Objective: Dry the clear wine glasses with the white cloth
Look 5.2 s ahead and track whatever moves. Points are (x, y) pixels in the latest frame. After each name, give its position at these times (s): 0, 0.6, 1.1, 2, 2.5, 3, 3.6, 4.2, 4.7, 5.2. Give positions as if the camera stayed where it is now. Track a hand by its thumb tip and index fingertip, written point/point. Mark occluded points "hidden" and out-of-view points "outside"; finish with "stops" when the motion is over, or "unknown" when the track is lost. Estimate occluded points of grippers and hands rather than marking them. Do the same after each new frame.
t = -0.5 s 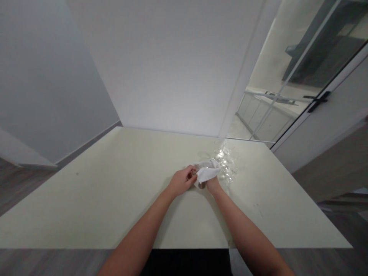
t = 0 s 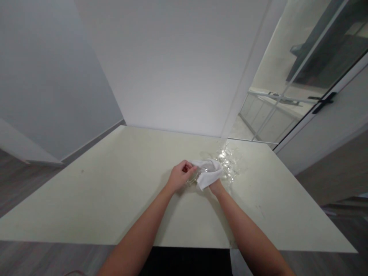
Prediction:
white cloth: (208, 177) (199, 181) (191, 187) (192, 191) (192, 184) (195, 184) (198, 184) (201, 177) (204, 180) hidden
clear wine glass: (202, 170) (198, 169) (190, 173) (189, 176) (188, 171) (185, 166) (191, 169) (181, 160) (195, 178) (195, 178)
left hand: (196, 169)/(192, 171) (196, 168)/(197, 163) (192, 166)/(193, 160) (192, 169)/(192, 161) (192, 165)/(189, 158) (188, 165)/(182, 153) (197, 175)/(190, 156) (186, 162)/(178, 147) (199, 186)/(204, 171) (199, 185)/(201, 169)
right hand: (199, 171)/(198, 169) (192, 176)/(190, 171) (193, 180)/(190, 176) (194, 182)/(193, 182) (197, 173)/(194, 173) unknown

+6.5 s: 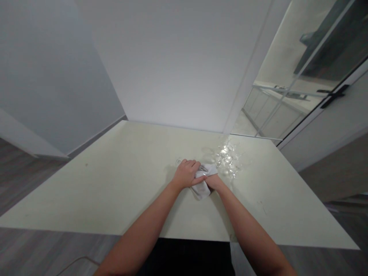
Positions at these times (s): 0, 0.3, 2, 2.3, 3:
white cloth: (204, 179) (204, 179) hidden (196, 200) (199, 178)
clear wine glass: (199, 172) (199, 173) (226, 176) stops
left hand: (207, 178)/(200, 169) (206, 179)/(200, 170) (226, 180)/(219, 171) (228, 182)/(221, 178) (206, 169)/(205, 165)

